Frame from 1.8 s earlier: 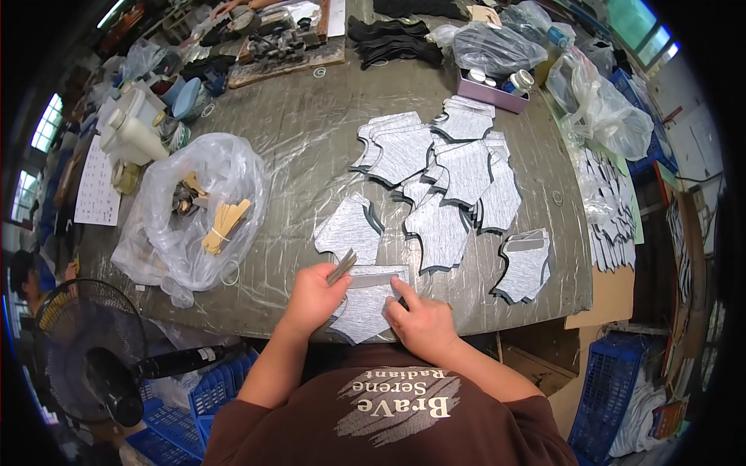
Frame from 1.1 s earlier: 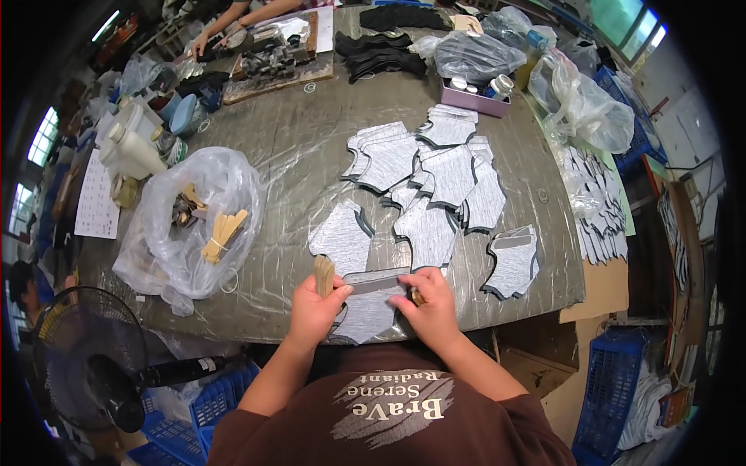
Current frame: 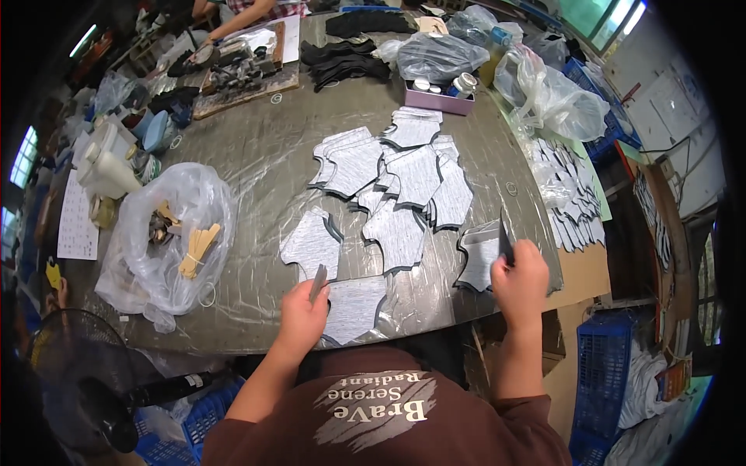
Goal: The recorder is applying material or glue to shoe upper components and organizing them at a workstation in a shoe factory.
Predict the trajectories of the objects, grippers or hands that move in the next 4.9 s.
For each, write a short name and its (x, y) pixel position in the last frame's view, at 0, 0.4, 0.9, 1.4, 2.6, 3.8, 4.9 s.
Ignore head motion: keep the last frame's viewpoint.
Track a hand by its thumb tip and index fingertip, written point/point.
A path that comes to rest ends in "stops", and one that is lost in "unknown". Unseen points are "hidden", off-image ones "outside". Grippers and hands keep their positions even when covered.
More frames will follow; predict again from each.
bundle of tan-backed adhesive strips: (318, 283) (313, 283) (318, 291) (336, 294) (320, 271) (334, 270) (338, 291)
grey fabric shoe piece: (505, 242) (484, 247) (481, 258) (481, 258) (481, 258) (481, 258) hidden
grey adhesive strip: (447, 248) (475, 236) (475, 235) (475, 235) (475, 235) (475, 235) hidden
grey adhesive strip: hidden hidden hidden (338, 291) (354, 282) (359, 279) (480, 236)
tan backing paper scraps: hidden hidden hidden (368, 297) hidden hidden (376, 324)
left hand: (323, 290)/(323, 285) (319, 292)/(320, 287) (324, 298)/(328, 286) (338, 303)/(343, 297) (330, 284)/(325, 282) (331, 283)/(324, 281) (338, 305)/(352, 297)
right hand: (501, 262)/(509, 262) (456, 258)/(477, 257) (343, 300)/(344, 297) (342, 303)/(341, 305) (383, 310)/(381, 305) (386, 309)/(383, 300) (356, 300)/(350, 302)

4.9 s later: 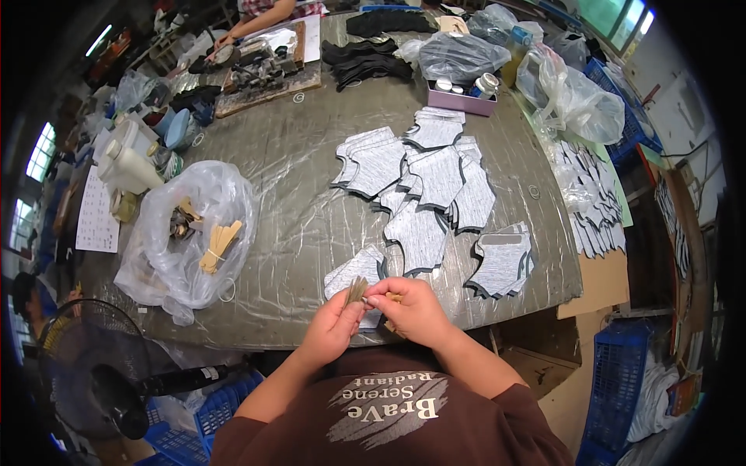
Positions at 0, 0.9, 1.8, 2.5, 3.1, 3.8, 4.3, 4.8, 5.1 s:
bundle of tan-backed adhesive strips: (356, 291) (349, 282) (323, 278) (290, 289) (268, 288) (317, 283) (318, 282) (324, 287) (324, 298)
stack of grey fabric shoe pieces: (357, 276) (357, 276) (357, 276) (357, 276) (353, 293) (353, 307) (354, 308) (354, 308) (360, 314)
grey adhesive strip: hidden (368, 299) (340, 294) (339, 285) (315, 277) (354, 286) (353, 286) (356, 284) (362, 289)
tan backing paper scraps: (393, 325) (397, 323) (393, 306) hidden hidden hidden hidden hidden hidden
left hand: (355, 305)/(369, 297) (355, 297)/(365, 293) (345, 290)/(346, 279) (312, 291)/(311, 280) (293, 293)/(290, 286) (330, 293)/(328, 293) (330, 293)/(328, 293) (326, 292)/(324, 283) (339, 303)/(336, 297)
right hand: (373, 301)/(368, 302) (380, 293)/(379, 296) (406, 288)/(408, 291) (557, 325)/(558, 325) (375, 325)/(369, 311) (370, 336)/(365, 319) (368, 337)/(367, 318) (380, 316)/(387, 294) (376, 306)/(383, 277)

